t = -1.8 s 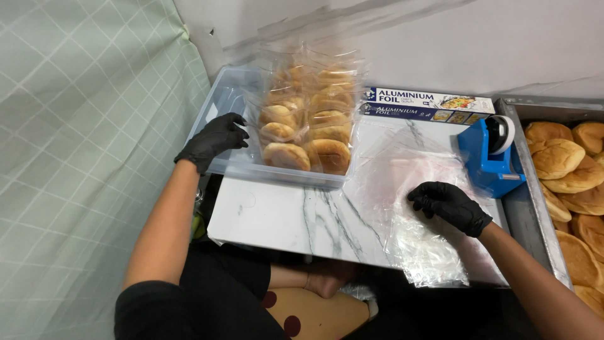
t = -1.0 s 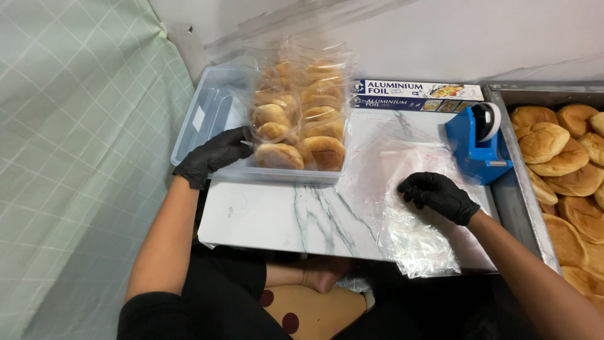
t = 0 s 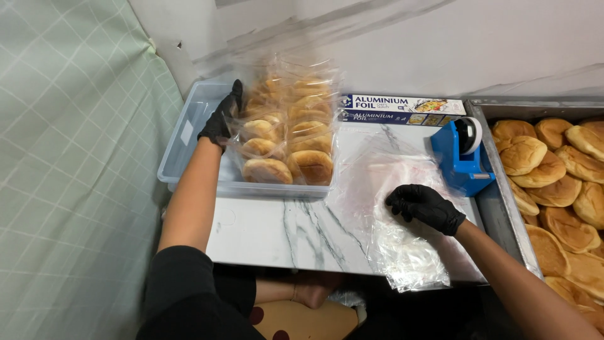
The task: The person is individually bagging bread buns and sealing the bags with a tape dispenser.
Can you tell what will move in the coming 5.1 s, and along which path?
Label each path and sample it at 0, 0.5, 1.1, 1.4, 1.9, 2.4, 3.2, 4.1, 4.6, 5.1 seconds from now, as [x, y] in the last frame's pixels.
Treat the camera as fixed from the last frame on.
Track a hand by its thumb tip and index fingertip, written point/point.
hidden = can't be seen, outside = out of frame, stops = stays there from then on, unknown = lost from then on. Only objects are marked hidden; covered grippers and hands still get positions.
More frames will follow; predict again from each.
clear plastic bag: [406, 225] [406, 225] [406, 225] [406, 225] [406, 225] [396, 218] [395, 214] [394, 218] [395, 217] [399, 219]
left hand: [233, 92]/[236, 95] [168, 106]/[176, 95] [267, 187]/[254, 171] [315, 231]/[309, 209] [379, 230]/[387, 200] [372, 207]/[374, 197] [367, 203]/[378, 179] [362, 197]/[362, 200] [366, 194]/[364, 191] [371, 208]/[371, 200]
right hand: [397, 206]/[390, 205] [402, 210]/[389, 207] [391, 205]/[387, 204] [393, 205]/[389, 203] [396, 210]/[397, 173] [419, 178]/[418, 172] [406, 190]/[423, 160] [409, 188]/[410, 180] [409, 188]/[407, 181] [416, 182]/[412, 178]

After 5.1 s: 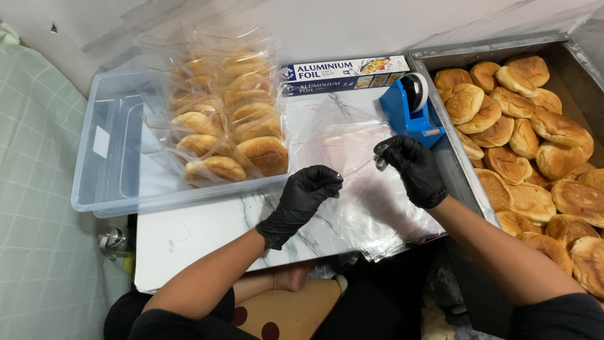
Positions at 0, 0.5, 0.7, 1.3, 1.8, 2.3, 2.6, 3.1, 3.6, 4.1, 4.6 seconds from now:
clear plastic bag: [368, 189] [368, 190] [368, 190] [359, 194] [357, 193] [367, 203] [368, 204] [372, 204] [387, 217] [384, 209] [376, 213]
left hand: [338, 184]/[337, 175] [336, 182]/[336, 183] [336, 181]/[331, 179] [323, 169]/[322, 182] [341, 207]/[355, 181] [347, 200]/[346, 171] [347, 202]/[348, 177] [338, 188]/[335, 186] [345, 193]/[350, 189] [345, 195]/[350, 189] [331, 202]/[338, 185]
right hand: [379, 148]/[375, 144] [377, 148]/[380, 140] [373, 171]/[381, 143] [364, 196]/[356, 192] [347, 222]/[347, 164] [366, 180]/[360, 168] [353, 180]/[345, 181] [381, 164]/[362, 167] [360, 200]/[357, 173] [361, 180]/[368, 173] [369, 182]/[362, 174]

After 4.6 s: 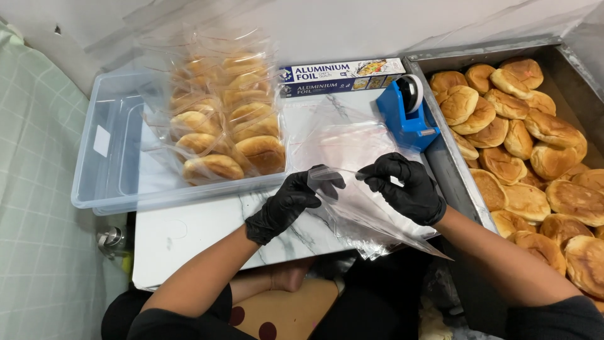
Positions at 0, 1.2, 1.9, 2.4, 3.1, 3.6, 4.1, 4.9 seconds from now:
clear plastic bag: [373, 210] [349, 223] [347, 223] [362, 213] [382, 195] stops
left hand: [329, 199]/[335, 181] [337, 190]/[337, 182] [311, 167]/[319, 169] [330, 176]/[336, 191] [335, 193]/[344, 193] [331, 193]/[339, 189] stops
right hand: [366, 178]/[359, 170] [369, 171]/[359, 156] [366, 185]/[361, 183] [372, 165]/[365, 170] [397, 130]/[387, 115] [566, 145]/[587, 141] [548, 130]/[570, 125] [552, 134]/[592, 118]

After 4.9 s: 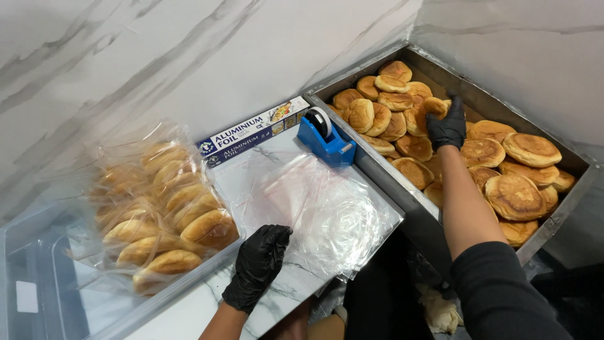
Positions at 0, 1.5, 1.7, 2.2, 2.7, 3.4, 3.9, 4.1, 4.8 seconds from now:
clear plastic bag: [330, 222] [325, 226] [325, 227] [327, 250] [316, 254] [309, 260] [302, 254] [309, 256] [307, 261]
golden bread bun: [434, 110] [389, 117] [374, 125] [350, 144] [305, 179] [290, 188] [291, 206] [300, 212] [299, 226]
left hand: [284, 236]/[289, 229] [282, 231]/[290, 234] [284, 228]/[290, 234] [287, 227]/[297, 237] [282, 223]/[291, 232] [291, 233]/[299, 241] [279, 222]/[287, 233] [274, 221]/[282, 231] [272, 219]/[274, 224]
right hand: [434, 113]/[452, 92] [403, 98]/[385, 95] [390, 104]/[363, 98] [360, 119]/[337, 119] [315, 170]/[309, 156] [301, 196]/[294, 157] [305, 201]/[304, 188] [307, 203]/[304, 192] [309, 243]/[296, 211]

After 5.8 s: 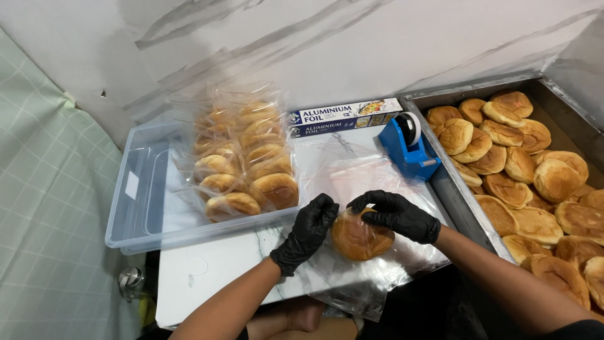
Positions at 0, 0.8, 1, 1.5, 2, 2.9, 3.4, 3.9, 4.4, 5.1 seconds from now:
clear plastic bag: [357, 258] [359, 249] [358, 250] [358, 256] [363, 255] [347, 221] [337, 220] [336, 227] [335, 223] [337, 219]
golden bread bun: [362, 233] [355, 223] [354, 224] [356, 237] [365, 256] [343, 224] [330, 229] [331, 236] [330, 231] [338, 227]
left hand: [337, 205]/[334, 204] [341, 207]/[328, 212] [341, 205]/[329, 212] [343, 209]/[331, 216] [352, 229]/[348, 231] [315, 200]/[326, 205] [312, 201]/[324, 206] [328, 212]/[335, 214] [318, 203]/[327, 206] [313, 200]/[326, 206]
right hand: [356, 214]/[348, 205] [371, 210]/[365, 187] [368, 214]/[368, 195] [376, 205]/[376, 200] [375, 205]/[373, 202] [381, 195]/[374, 192] [381, 200]/[367, 186] [405, 188]/[392, 167] [356, 226]/[344, 200] [355, 208]/[350, 204]

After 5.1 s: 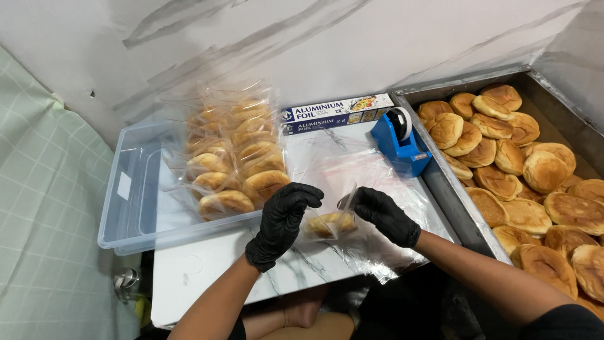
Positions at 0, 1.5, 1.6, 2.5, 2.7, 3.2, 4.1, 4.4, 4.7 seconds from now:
clear plastic bag: [330, 215] [351, 202] [351, 204] [341, 194] [338, 192] [336, 192] [337, 188] [335, 188] [332, 188]
golden bread bun: [331, 224] [355, 209] [354, 210] [342, 202] [342, 202] [340, 201] [338, 198] [336, 196] [334, 196]
left hand: [305, 197]/[318, 203] [331, 207]/[315, 166] [338, 213]/[323, 173] [340, 189]/[339, 182] [337, 192]/[335, 182] [333, 200]/[332, 187] [335, 209]/[330, 184] [332, 201]/[329, 180] [331, 196]/[328, 183]
right hand: [348, 204]/[344, 200] [367, 184]/[364, 179] [370, 186]/[366, 181] [367, 192]/[364, 184] [367, 193]/[366, 184] [368, 194]/[367, 191] [369, 196]/[367, 183] [366, 196]/[362, 183] [364, 191]/[358, 173]

